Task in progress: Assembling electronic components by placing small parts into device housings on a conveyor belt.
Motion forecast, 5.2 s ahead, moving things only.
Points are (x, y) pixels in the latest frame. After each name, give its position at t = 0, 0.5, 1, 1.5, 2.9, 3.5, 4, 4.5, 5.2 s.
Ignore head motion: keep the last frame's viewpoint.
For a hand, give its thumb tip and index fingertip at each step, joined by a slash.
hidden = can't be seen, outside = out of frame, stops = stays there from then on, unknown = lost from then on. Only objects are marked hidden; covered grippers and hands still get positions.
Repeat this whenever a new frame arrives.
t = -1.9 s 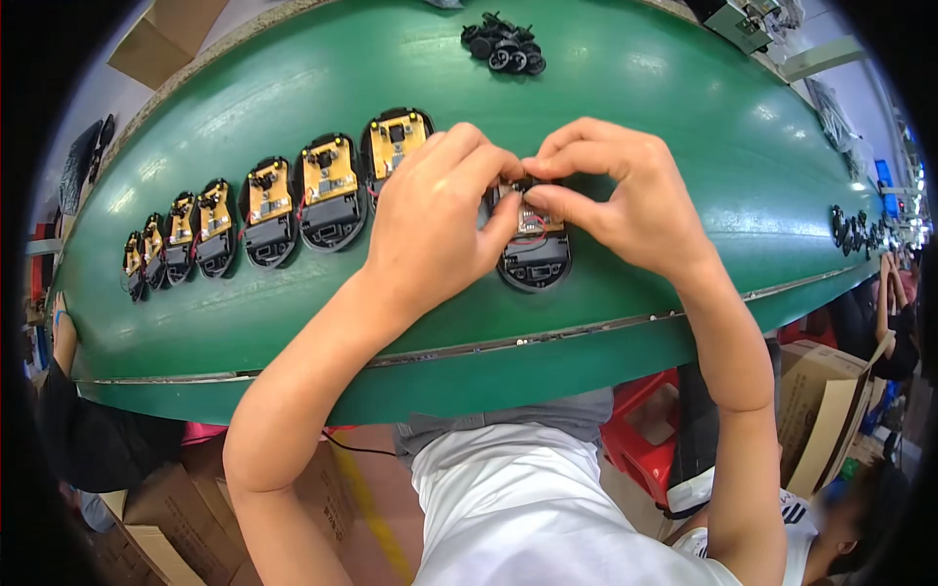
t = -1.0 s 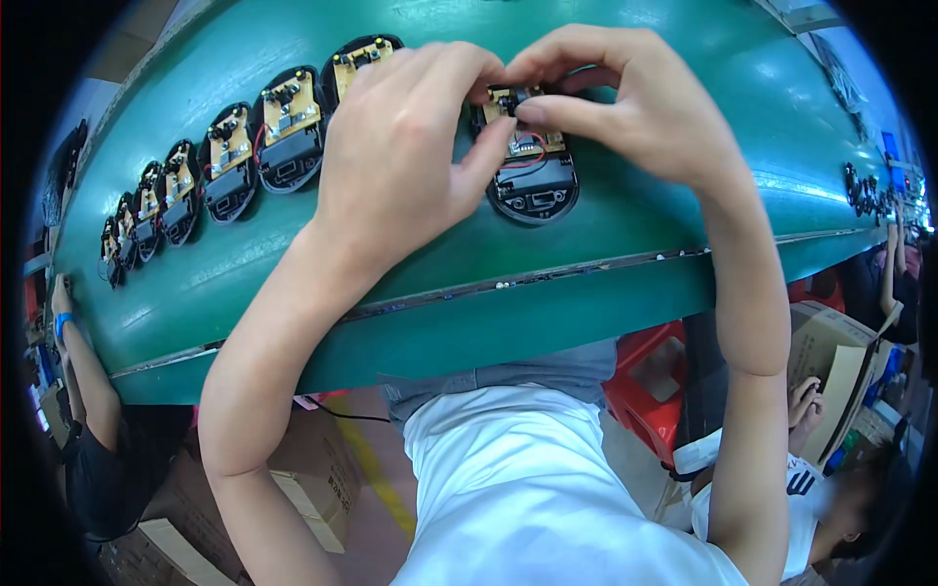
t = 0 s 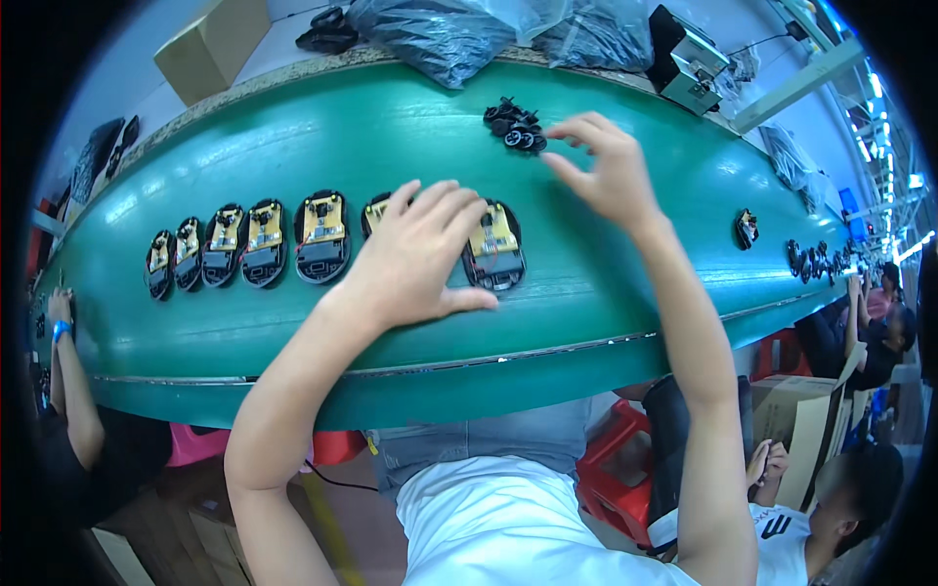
black mouse base with circuit board: (494, 245) (502, 264) (499, 271) (490, 280) (490, 283) (481, 291) stops
black mouse base with circuit board: (378, 218) (378, 218) (378, 218) (378, 218) (378, 218) (406, 241) (419, 267) (417, 273) (405, 277)
black scroll wheel: hidden (525, 150) (504, 226) (479, 237) (481, 240) (480, 254) stops
black scroll wheel: hidden hidden hidden hidden hidden (501, 135) (474, 173) (421, 235) (414, 237)
left hand: (486, 301)/(480, 204) (495, 309)/(485, 221) (486, 254)/(480, 226) (461, 251)/(454, 235) (466, 253)/(463, 249) (388, 269)/(383, 205) (408, 251)/(407, 220) (408, 245)/(399, 227) (409, 244)/(401, 228)
right hand: (547, 159)/(551, 138) (519, 161)/(524, 142) (514, 234)/(506, 209) (487, 252)/(488, 228) (489, 246)/(491, 235) (493, 143)/(494, 127) (474, 182)/(462, 161) (428, 244)/(423, 226) (429, 242)/(427, 227)

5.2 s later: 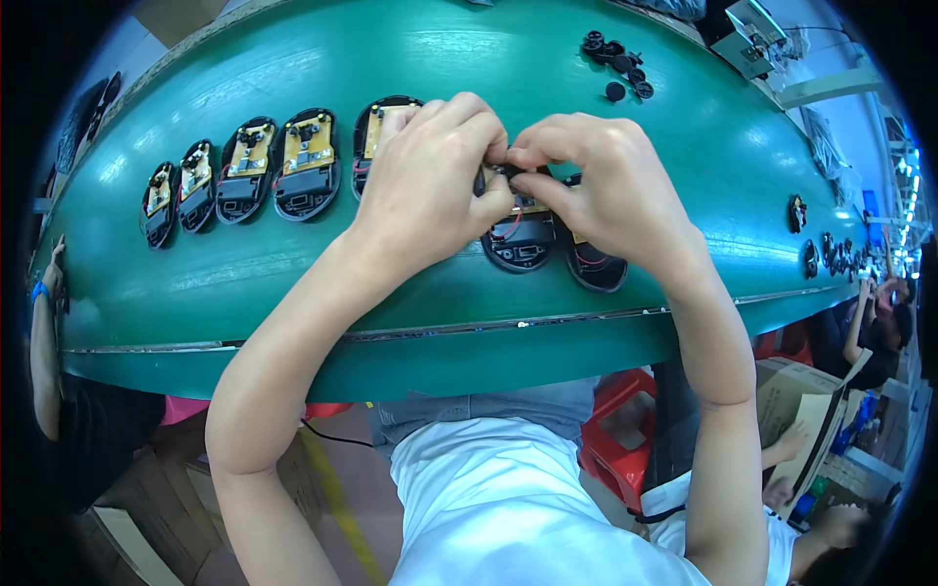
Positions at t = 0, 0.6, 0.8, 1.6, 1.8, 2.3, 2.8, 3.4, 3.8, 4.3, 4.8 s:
black mouse base with circuit board: (383, 144) (383, 144) (395, 153) (471, 176) (470, 178) (471, 182) (470, 183) (479, 184) (477, 185) (471, 189) (465, 189)
black scroll wheel: (614, 91) (614, 91) (611, 96) (489, 128) (482, 125) (469, 123) (475, 127) (482, 132) (482, 137) (466, 138) (468, 147)
left hand: (494, 177)/(486, 158) (444, 135)/(456, 99) (354, 144)/(359, 111) (460, 142)/(459, 120) (460, 143)/(456, 124) (465, 147)/(459, 122) (466, 147)/(453, 132) (467, 147)/(462, 128) (467, 152)/(465, 131) (453, 155)/(441, 141) (450, 159)/(437, 144)
right hand: (524, 178)/(523, 160) (620, 81)/(621, 67) (601, 104)/(615, 89) (490, 141)/(486, 111) (488, 141)/(488, 111) (470, 123)/(492, 111) (476, 134)/(469, 111) (481, 143)/(491, 121) (486, 148)/(496, 124) (476, 144)/(482, 132) (480, 156)/(475, 133)

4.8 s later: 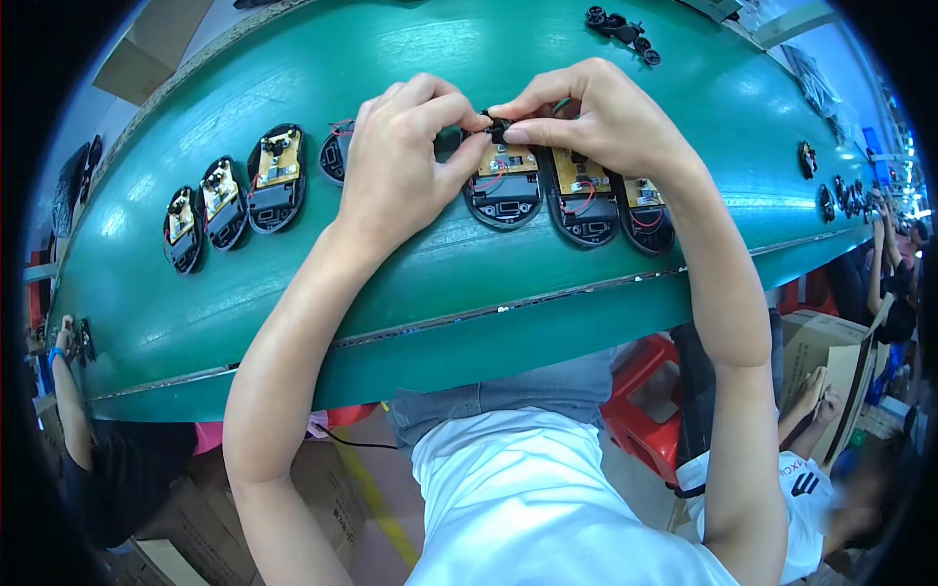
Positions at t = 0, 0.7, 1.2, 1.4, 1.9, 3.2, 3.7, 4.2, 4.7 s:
black mouse base with circuit board: (503, 170) (493, 187) (492, 187) (493, 183) (497, 182) (503, 190) (477, 198) (479, 207) (499, 226)
black scroll wheel: (498, 129) (489, 142) (489, 144) (491, 136) (492, 135) (499, 141) (471, 147) (502, 77) (502, 102)
left hand: (481, 143)/(467, 130) (469, 154)/(454, 140) (467, 157)/(456, 144) (474, 149)/(461, 138) (465, 141)/(454, 134) (473, 149)/(472, 130) (447, 163)/(452, 133) (435, 186)/(477, 160) (485, 282)/(492, 215)
right hand: (512, 137)/(501, 116) (512, 145)/(511, 129) (507, 140)/(501, 115) (514, 144)/(507, 134) (516, 142)/(515, 129) (516, 151)/(519, 127) (489, 145)/(497, 127) (500, 81)/(490, 52) (514, 117)/(499, 84)

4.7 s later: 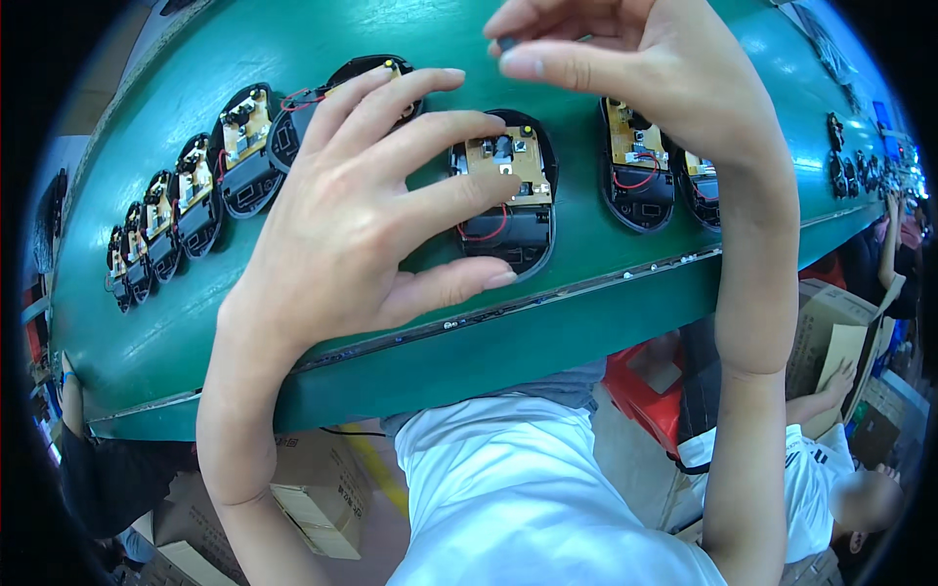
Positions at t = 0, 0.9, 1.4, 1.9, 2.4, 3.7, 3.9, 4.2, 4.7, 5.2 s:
black mouse base with circuit board: (506, 195) (532, 219) (531, 210) (525, 212) (523, 211) (561, 210) (553, 211) (567, 210) (551, 206) (558, 211)
black scroll wheel: (507, 45) (538, 161) (531, 154) (523, 147) (529, 152) (579, 143) (578, 145) (596, 148) (560, 138) (570, 142)
left hand: (491, 261)/(496, 182) (498, 169)/(501, 145) (500, 163)/(488, 140) (498, 156)/(492, 140) (493, 165)/(494, 143) (506, 152)/(514, 129) (498, 161)/(502, 137) (503, 159)/(507, 134) (492, 158)/(496, 133) (505, 162)/(515, 137)
right hand: (523, 62)/(502, 27) (550, 177)/(559, 144) (554, 170)/(569, 132) (525, 151)/(523, 137) (548, 172)/(546, 134) (594, 185)/(601, 170) (583, 166)/(597, 131) (604, 172)/(635, 148) (587, 150)/(605, 130) (596, 170)/(601, 155)

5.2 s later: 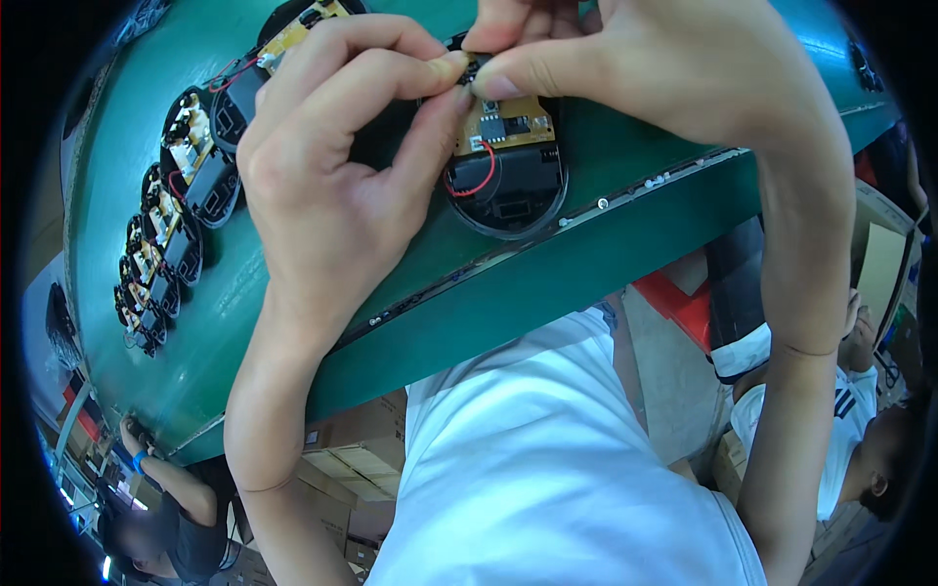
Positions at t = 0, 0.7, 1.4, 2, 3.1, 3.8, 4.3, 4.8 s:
black mouse base with circuit board: (503, 142) (465, 123) stops
black mouse base with circuit board: (278, 62) (278, 62) (330, 163) (336, 167) (260, 235) (210, 279) stops
black mouse base with circuit board: (198, 155) (198, 155) (198, 155) (198, 155) (198, 155) (198, 155) (248, 153) (242, 224)
black scroll wheel: hidden hidden hidden (151, 186) (171, 238) (174, 231) stops
left hand: (440, 98)/(439, 69) (382, 101)/(388, 47) (353, 252)/(313, 178) (308, 151)/(287, 114) (308, 134)/(277, 133) (256, 149)/(231, 108) (217, 173)/(208, 124) (209, 233)/(205, 202)
right hand: (530, 87)/(534, 66) (540, 32)/outside unknown

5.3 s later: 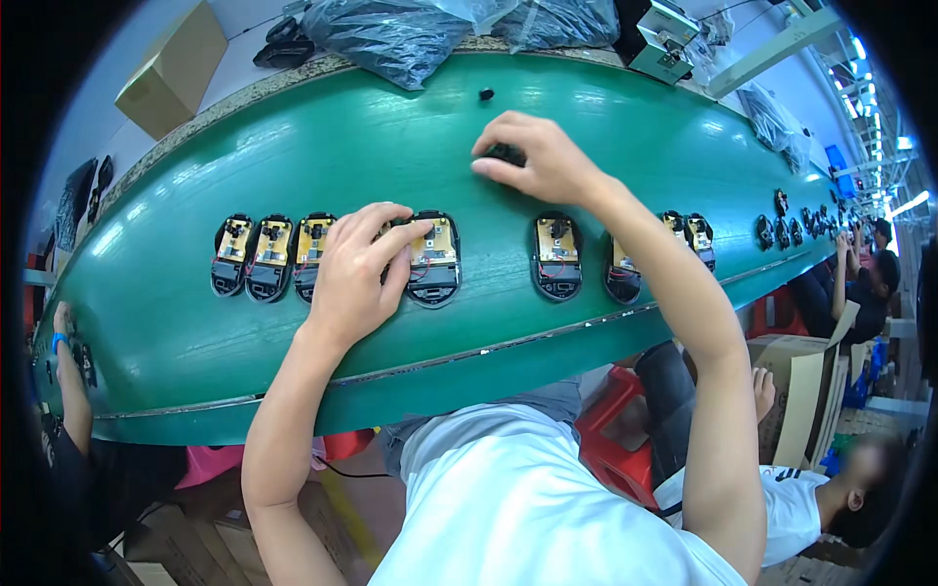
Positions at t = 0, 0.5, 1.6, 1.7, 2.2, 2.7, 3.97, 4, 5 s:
black mouse base with circuit board: (431, 258) (435, 258) (453, 262) (455, 268) (453, 268) (454, 270) (472, 265) stops
black mouse base with circuit board: (412, 212) (412, 212) (412, 212) (412, 212) (412, 212) (412, 212) (412, 212) (412, 212) (410, 254)
bunch of black scroll wheels: (504, 155) (486, 173) stops
left hand: (400, 248)/(421, 226) (418, 241)/(417, 218) (437, 240)/(442, 206) (437, 241)/(444, 203) (429, 238)/(441, 201) (437, 239)/(435, 212) (453, 236)/(445, 207) (454, 236)/(447, 206) (382, 226)/(384, 209)
right hand: (480, 166)/(483, 150) (360, 149)/(348, 104) (460, 238)/(458, 211) (460, 245)/(456, 219) (455, 242)/(453, 222) (451, 224)/(447, 202) (476, 232)/(480, 221) (478, 230)/(480, 217) (535, 192)/(541, 171)

